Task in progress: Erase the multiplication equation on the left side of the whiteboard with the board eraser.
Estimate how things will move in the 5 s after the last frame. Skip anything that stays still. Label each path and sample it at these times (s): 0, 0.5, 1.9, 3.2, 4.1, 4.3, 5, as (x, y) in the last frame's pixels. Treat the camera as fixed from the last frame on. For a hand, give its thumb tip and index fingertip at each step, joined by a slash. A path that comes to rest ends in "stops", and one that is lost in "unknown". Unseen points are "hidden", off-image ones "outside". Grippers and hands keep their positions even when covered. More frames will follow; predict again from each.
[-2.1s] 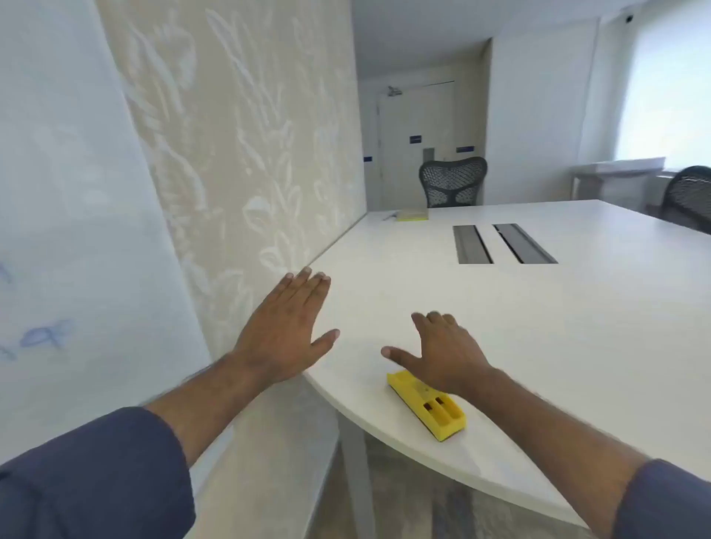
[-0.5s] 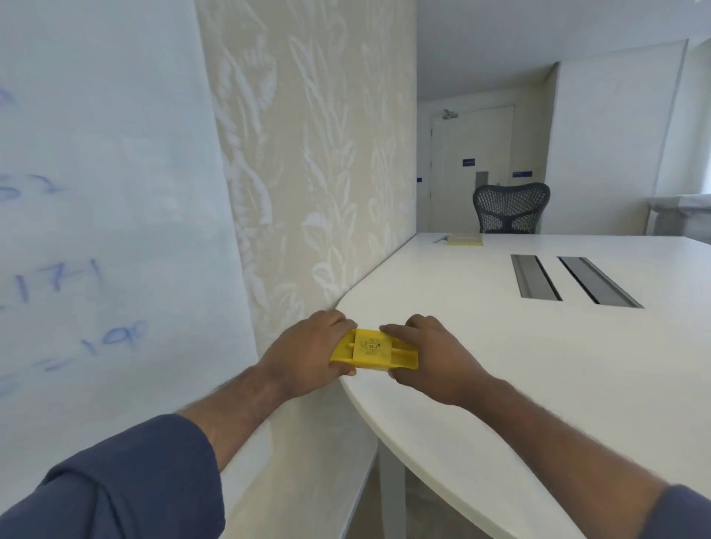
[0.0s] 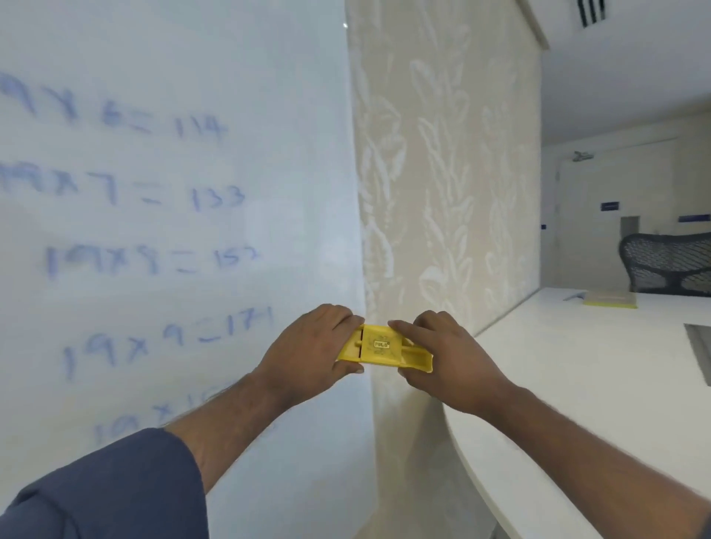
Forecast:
yellow board eraser: (381, 347) (250, 312) outside outside outside outside outside
left hand: (363, 367)/(357, 324) (226, 337)/(219, 288) outside unknown
right hand: (399, 366)/(387, 320) (279, 334)/(265, 285) outside outside outside outside outside

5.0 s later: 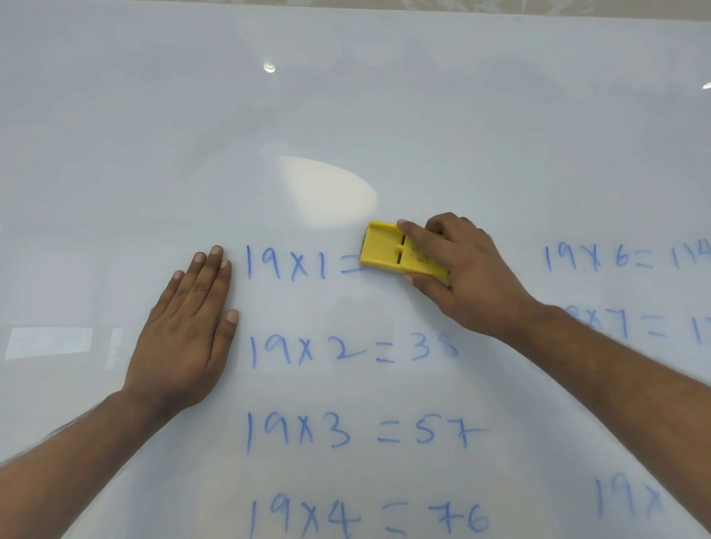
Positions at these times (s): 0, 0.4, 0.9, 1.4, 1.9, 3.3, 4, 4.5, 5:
yellow board eraser: (412, 253) (424, 273) (396, 283) (372, 273) (347, 260) (322, 275) (306, 252) (314, 289) (295, 342)
left hand: (228, 310)/(220, 261) (225, 311)/(217, 261) (224, 314)/(215, 264) (222, 316)/(215, 266) (221, 317)/(211, 267) (213, 326)/(206, 274) (208, 330)/(202, 279) stops
right hand: (411, 277)/(405, 226) (423, 286)/(412, 240) (397, 302)/(383, 254) (376, 294)/(364, 246) (347, 280)/(338, 229) (325, 292)/(311, 244) (301, 270)/(291, 219) (319, 309)/(300, 259) (312, 353)/(296, 304)

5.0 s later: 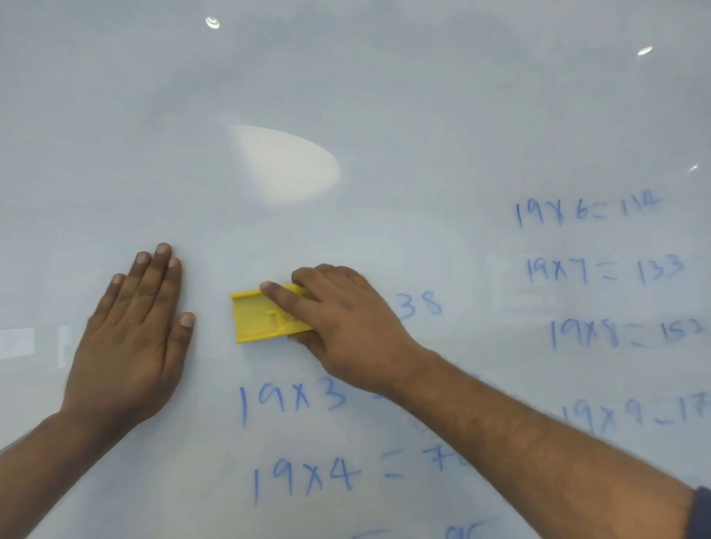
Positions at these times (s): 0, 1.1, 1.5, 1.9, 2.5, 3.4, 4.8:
yellow board eraser: (283, 312) (250, 321) (286, 305) (324, 316) (387, 305) (401, 301) (438, 400)
left hand: (182, 312)/(168, 258) (175, 319)/(159, 264) (177, 323)/(164, 269) (180, 326)/(166, 272) (195, 329)/(180, 268) (208, 341)/(190, 284) (203, 370)/(182, 313)
right hand: (301, 322)/(280, 273) (236, 343)/(248, 285) (275, 326)/(283, 275) (318, 337)/(315, 285) (381, 324)/(374, 275) (397, 328)/(396, 279) (437, 416)/(425, 366)

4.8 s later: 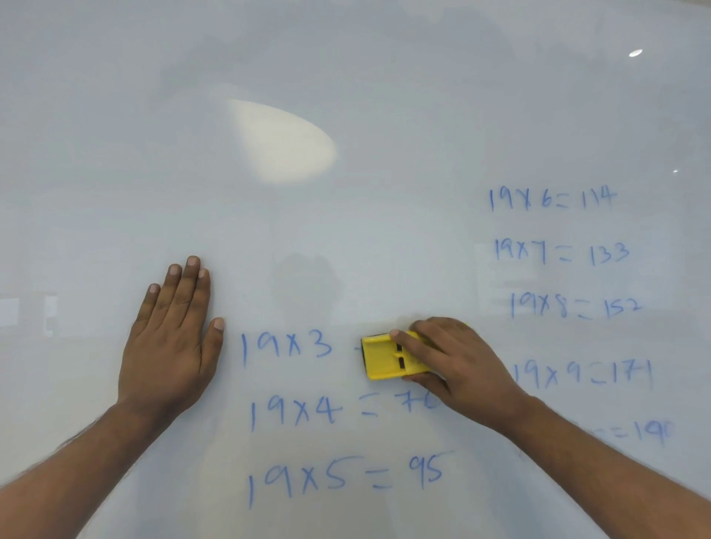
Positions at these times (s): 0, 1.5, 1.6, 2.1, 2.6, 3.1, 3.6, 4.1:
yellow board eraser: (410, 352) (345, 340) (347, 356) (319, 344) (302, 329) (302, 324) (312, 365) (289, 427)
left hand: (211, 318)/(193, 269) (209, 340)/(195, 291) (208, 344)/(195, 295) (205, 349)/(193, 302) (204, 350)/(192, 302) (200, 361)/(190, 312) (196, 384)/(186, 336) (194, 409)/(186, 360)
right hand: (408, 364)/(401, 324) (338, 354)/(335, 311) (345, 367)/(336, 327) (313, 356)/(309, 314) (295, 345)/(295, 303) (295, 335)/(296, 293) (304, 373)/(300, 331) (286, 440)/(274, 400)

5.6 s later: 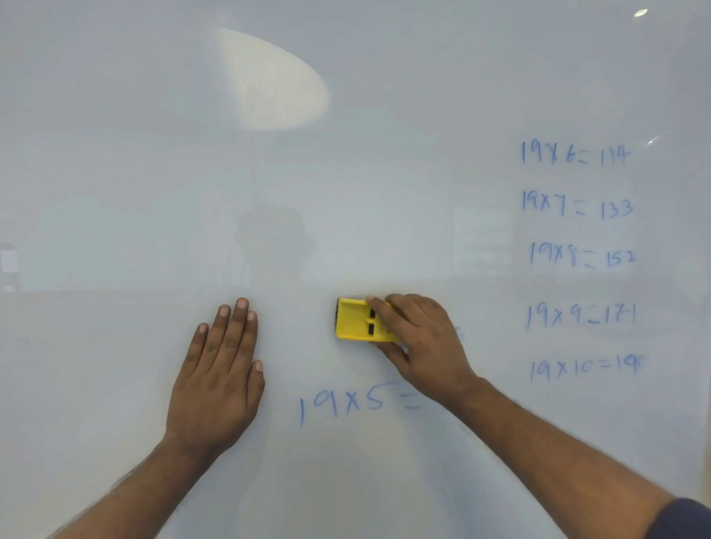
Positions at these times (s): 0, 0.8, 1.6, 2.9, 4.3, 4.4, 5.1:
yellow board eraser: (382, 321) (441, 364) (471, 342) (438, 389) (413, 409) (414, 390) (359, 384)
left hand: (251, 356)/(241, 309) (274, 335)/(258, 290) (273, 364)/(258, 319) (269, 377)/(255, 333) (261, 393)/(247, 349) stops
right hand: (378, 337)/(375, 302) (444, 370)/(436, 335) (465, 351)/(464, 318) (436, 397)/(430, 363) (414, 416)/(397, 388) (411, 392)/(398, 360) (360, 391)/(350, 354)

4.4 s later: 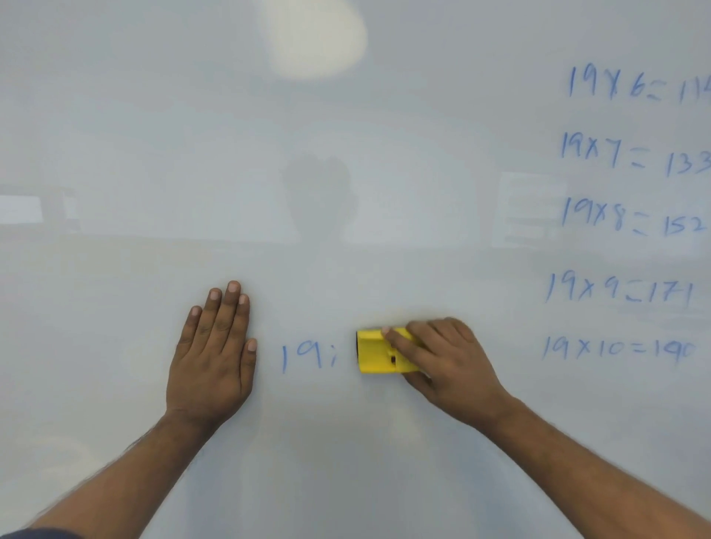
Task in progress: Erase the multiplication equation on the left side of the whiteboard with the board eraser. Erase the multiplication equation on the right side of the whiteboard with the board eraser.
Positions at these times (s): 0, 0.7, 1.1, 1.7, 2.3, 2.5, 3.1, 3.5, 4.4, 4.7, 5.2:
yellow board eraser: (403, 350) (343, 337) (347, 363) (341, 346) (432, 376) (484, 350) (574, 295) (672, 207) (634, 88) (619, 54) (628, 76)
left hand: (244, 335)/(232, 291) (243, 337)/(233, 293) (241, 340)/(231, 295) (241, 341)/(233, 295) (242, 343)/(234, 297) (241, 343)/(231, 296) (349, 276)/(337, 222) (478, 162)/(470, 97) (535, 70)/(528, 12) (533, 71)/(532, 12) (544, 66)/(532, 13)
right hand: (400, 352)/(389, 317) (344, 345)/(335, 305) (350, 369)/(329, 337) (344, 354)/(327, 318) (433, 386)/(421, 357) (480, 359)/(472, 329) (553, 307)/(583, 258) (646, 219)/(696, 161) (610, 80)/(625, 35) (606, 62)/(611, 6) (602, 89)/(595, 52)

